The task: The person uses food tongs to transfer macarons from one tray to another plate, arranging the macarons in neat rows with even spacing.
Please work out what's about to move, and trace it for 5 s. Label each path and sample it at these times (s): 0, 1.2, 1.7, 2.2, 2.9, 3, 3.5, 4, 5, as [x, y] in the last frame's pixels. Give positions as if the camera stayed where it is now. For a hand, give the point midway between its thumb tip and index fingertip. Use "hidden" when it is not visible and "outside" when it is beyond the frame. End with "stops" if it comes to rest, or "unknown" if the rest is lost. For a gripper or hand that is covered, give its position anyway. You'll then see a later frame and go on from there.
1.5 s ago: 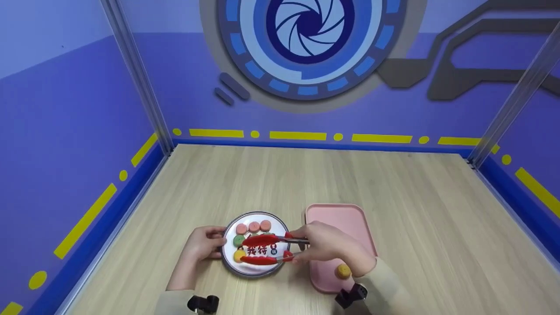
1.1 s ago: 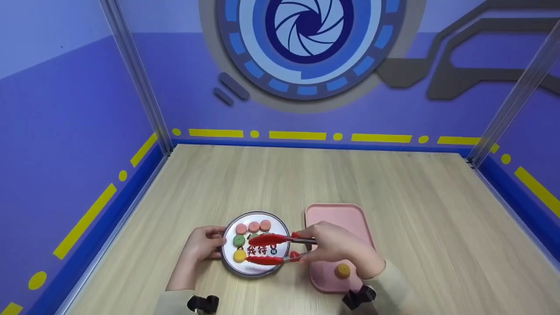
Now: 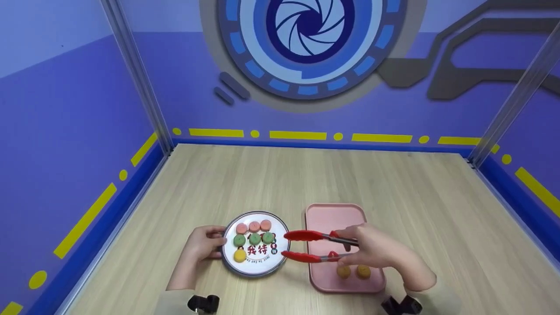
red-tipped metal tongs: [322, 247] [374, 265] [382, 272] [384, 274] [384, 274] [385, 274] [381, 267] [371, 260] [330, 246]
yellow macaron: [343, 271] [343, 271] [343, 271] [343, 271] [344, 270] [343, 270] [340, 263] [330, 257] [293, 248]
right hand: [337, 252] [386, 272] [395, 281] [395, 282] [396, 282] [397, 283] [394, 275] [382, 268] [346, 253]

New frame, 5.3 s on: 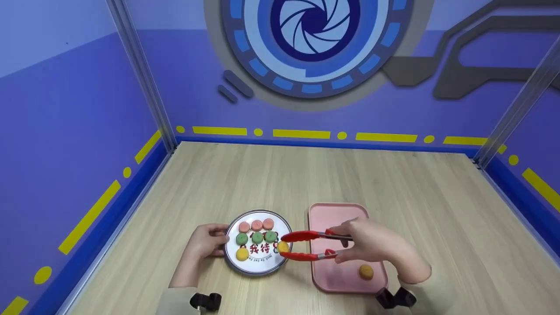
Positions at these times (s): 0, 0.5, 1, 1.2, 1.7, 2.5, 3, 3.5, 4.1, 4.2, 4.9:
red-tipped metal tongs: [319, 245] [306, 246] [297, 248] [295, 247] [294, 248] [298, 249] [313, 249] [333, 250] [364, 256] [368, 257] [399, 270]
yellow macaron: [283, 247] [271, 248] [262, 252] stops
right hand: [337, 256] [321, 253] [310, 254] [308, 254] [305, 253] [311, 257] [327, 257] [348, 256] [375, 263] [379, 265] [411, 277]

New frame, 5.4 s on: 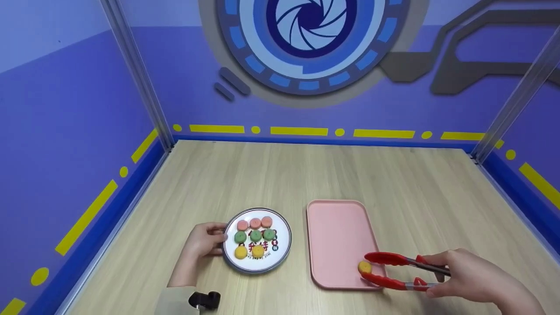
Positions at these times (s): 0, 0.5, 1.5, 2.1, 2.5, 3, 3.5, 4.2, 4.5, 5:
red-tipped metal tongs: [409, 272] [407, 273] [402, 266] [377, 254] [360, 249] [337, 245] [319, 244] [307, 243] stops
yellow macaron: [365, 267] [364, 266] [359, 261] [335, 252] [319, 248] [299, 246] [283, 246] [273, 248] stops
right hand: [421, 279] [419, 280] [414, 272] [389, 261] [372, 256] [351, 250] [332, 249] [322, 249] stops

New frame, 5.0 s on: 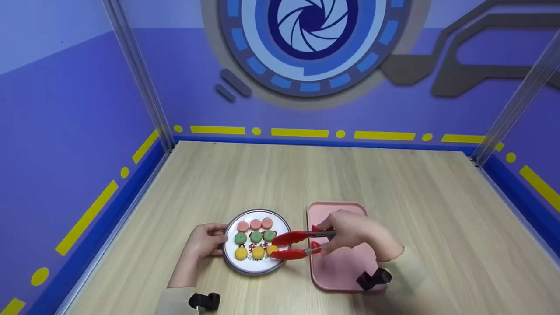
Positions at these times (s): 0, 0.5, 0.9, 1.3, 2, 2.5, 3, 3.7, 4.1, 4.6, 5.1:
red-tipped metal tongs: [307, 244] [309, 243] [317, 240] [333, 237] [368, 233] [405, 239] [421, 246] stops
right hand: [323, 251] [325, 250] [331, 247] [347, 243] [379, 247] [407, 252] [423, 259] [424, 261] [423, 263] stops

